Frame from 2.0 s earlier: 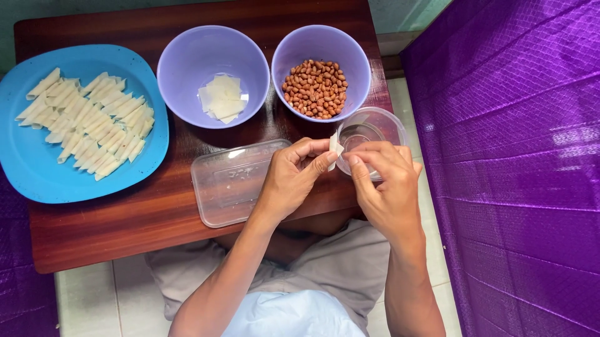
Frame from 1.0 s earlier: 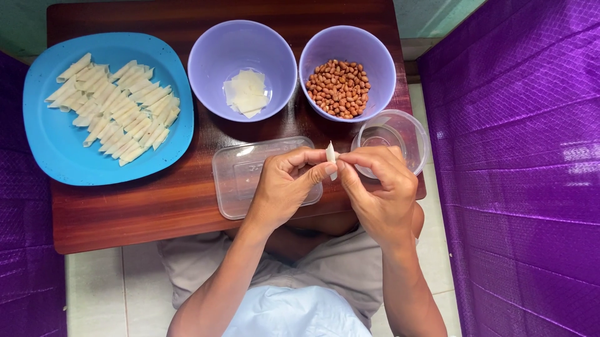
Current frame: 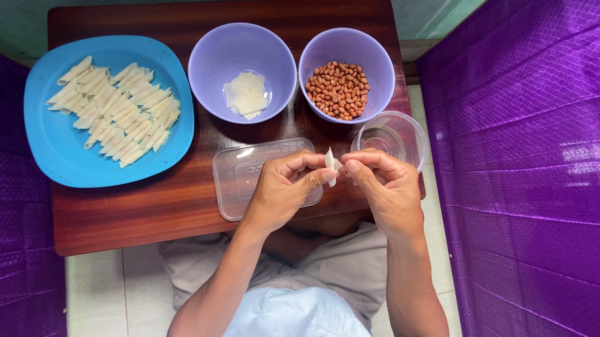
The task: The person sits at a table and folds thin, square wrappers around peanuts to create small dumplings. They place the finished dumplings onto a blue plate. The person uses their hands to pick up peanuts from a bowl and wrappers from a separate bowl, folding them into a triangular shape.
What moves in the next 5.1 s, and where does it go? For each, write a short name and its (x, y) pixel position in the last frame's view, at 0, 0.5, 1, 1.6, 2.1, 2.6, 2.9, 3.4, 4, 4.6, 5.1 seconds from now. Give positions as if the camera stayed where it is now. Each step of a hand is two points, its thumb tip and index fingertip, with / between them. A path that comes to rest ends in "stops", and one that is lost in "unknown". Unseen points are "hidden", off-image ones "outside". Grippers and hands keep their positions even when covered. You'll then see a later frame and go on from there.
rolled white dumpling wrapper: (331, 165) (327, 164) (325, 165) (349, 154) (338, 166) (339, 170) (337, 169) (328, 168) (326, 170) stops
left hand: (335, 172)/(338, 161) (331, 173)/(333, 161) (327, 174)/(329, 160) (353, 160)/(352, 150) (340, 173)/(343, 160) (343, 181)/(345, 168) (342, 180)/(344, 168) (335, 178)/(333, 169) (330, 177)/(329, 169) (331, 182)/(330, 171) (330, 183)/(330, 171)
right hand: (348, 163)/(343, 157) (338, 168)/(337, 161) (336, 166)/(331, 165) (358, 170)/(363, 162) (358, 165)/(348, 167) (345, 175)/(344, 172) (344, 176)/(343, 173) (338, 178)/(333, 177) (331, 181)/(328, 177) (339, 169)/(339, 173) (334, 173)/(332, 170)

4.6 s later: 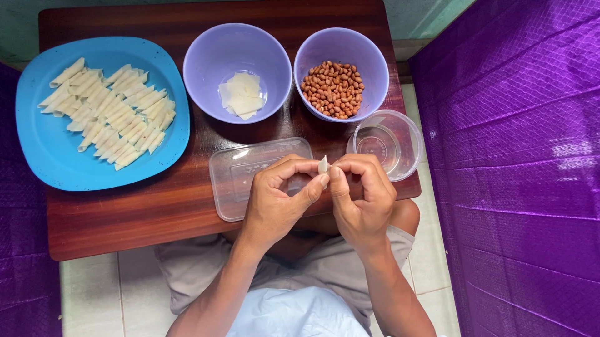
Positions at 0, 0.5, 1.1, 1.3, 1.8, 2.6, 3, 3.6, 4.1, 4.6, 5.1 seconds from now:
rolled white dumpling wrapper: (323, 168) (320, 169) (323, 174) (323, 175) (323, 181) (307, 200) (297, 200) (309, 184) (267, 181) (36, 147) (67, 64)
left hand: (327, 178)/(326, 168) (327, 179)/(326, 168) (328, 183)/(326, 174) (330, 185)/(325, 176) (330, 191)/(323, 182) (324, 221)/(324, 197) (313, 207)/(314, 196) (296, 179)/(298, 173) (278, 191)/(282, 185) (82, 159)/(96, 173) (85, 72)/(88, 70)
right hand: (335, 166)/(335, 170) (330, 170)/(328, 167) (331, 179)/(331, 175) (330, 180)/(329, 177) (328, 185)/(329, 182) (316, 205)/(312, 205) (307, 211)/(308, 207) (317, 185)/(316, 186) (288, 182)/(286, 184) (157, 140)/(161, 134) (122, 45)/(140, 57)

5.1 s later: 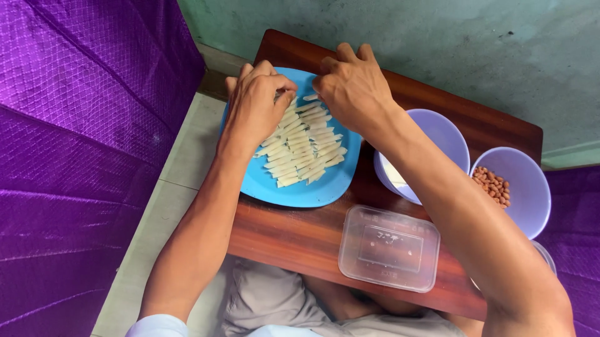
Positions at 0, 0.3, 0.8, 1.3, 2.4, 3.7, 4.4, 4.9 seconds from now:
rolled white dumpling wrapper: (311, 96) hidden hidden hidden hidden (327, 99) stops
thin square white wrapper: hidden hidden hidden hidden hidden (449, 194) (440, 185) (439, 189)
left hand: (291, 94)/(295, 94) (293, 105)/(295, 97) (289, 108)/(294, 99) (287, 101)/(291, 97) (394, 135)/(389, 131) (461, 205)/(481, 173) (447, 196)/(480, 156) (447, 193)/(486, 157)
right hand: (328, 83)/(336, 98) (322, 86)/(327, 100) (313, 91)/(318, 104) (316, 93)/(315, 102) (420, 157)/(418, 155) (472, 198)/(474, 182) (456, 191)/(469, 180) (465, 190)/(471, 177)

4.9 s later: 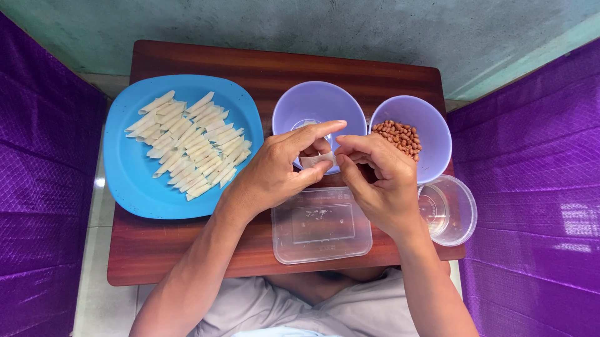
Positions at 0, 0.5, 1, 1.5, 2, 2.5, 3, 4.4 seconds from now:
thin square white wrapper: (318, 161) (317, 163) (315, 163) (318, 164) (317, 163) (318, 165) (337, 191) (329, 225)
left hand: (328, 162)/(345, 119) (328, 164)/(344, 120) (325, 167)/(344, 122) (327, 164)/(346, 121) (330, 169)/(344, 122) (330, 168)/(342, 128) (338, 192)/(348, 146) (328, 231)/(327, 224)
right hand: (342, 154)/(339, 141) (337, 157)/(338, 141) (335, 162)/(334, 150) (340, 159)/(341, 135) (343, 159)/(348, 131) (345, 165)/(347, 139) (360, 191)/(368, 170) (346, 239)/(342, 237)

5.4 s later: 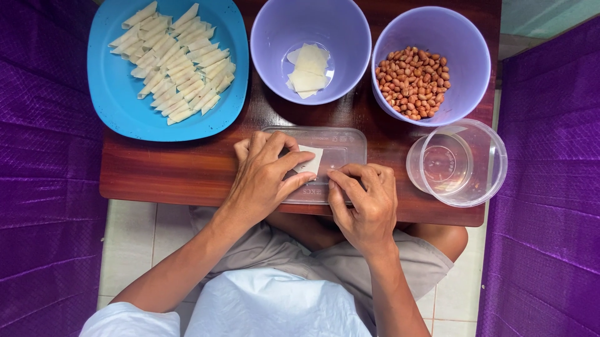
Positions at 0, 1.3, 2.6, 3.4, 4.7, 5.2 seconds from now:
left hand: (313, 176)/(311, 160) (369, 86)/(402, 60) (361, 79)/(400, 45) (377, 141)/(405, 129) (306, 183)/(305, 179) (302, 182)/(302, 176)
right hand: (336, 179)/(330, 174) (388, 103)/(394, 74) (415, 74)/(413, 72) (394, 171)/(398, 153) (320, 183)/(311, 177) (315, 180)/(310, 178)

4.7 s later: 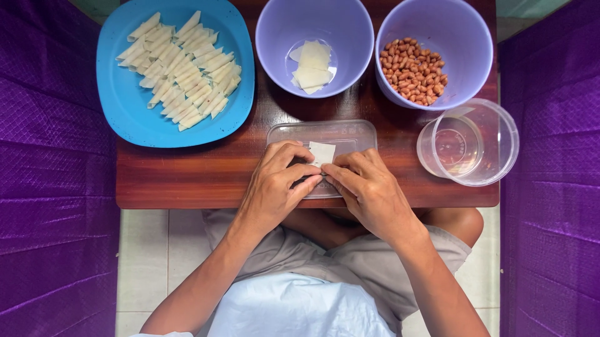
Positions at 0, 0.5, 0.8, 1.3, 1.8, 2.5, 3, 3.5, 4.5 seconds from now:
left hand: (319, 177)/(318, 173) (316, 176)/(315, 171) (314, 173)/(313, 170) (316, 171)/(316, 167) (320, 174)/(317, 173) (311, 170)/(313, 165) (316, 169)/(316, 165) (319, 168)/(319, 164) (316, 161)/(317, 161)
right hand: (333, 176)/(325, 170) (328, 172)/(323, 172) (327, 172)/(322, 170) (326, 171)/(321, 169) (330, 169)/(325, 167) (325, 171)/(320, 167) (328, 166)/(323, 164) (331, 167)/(326, 163) (328, 162)/(326, 159)

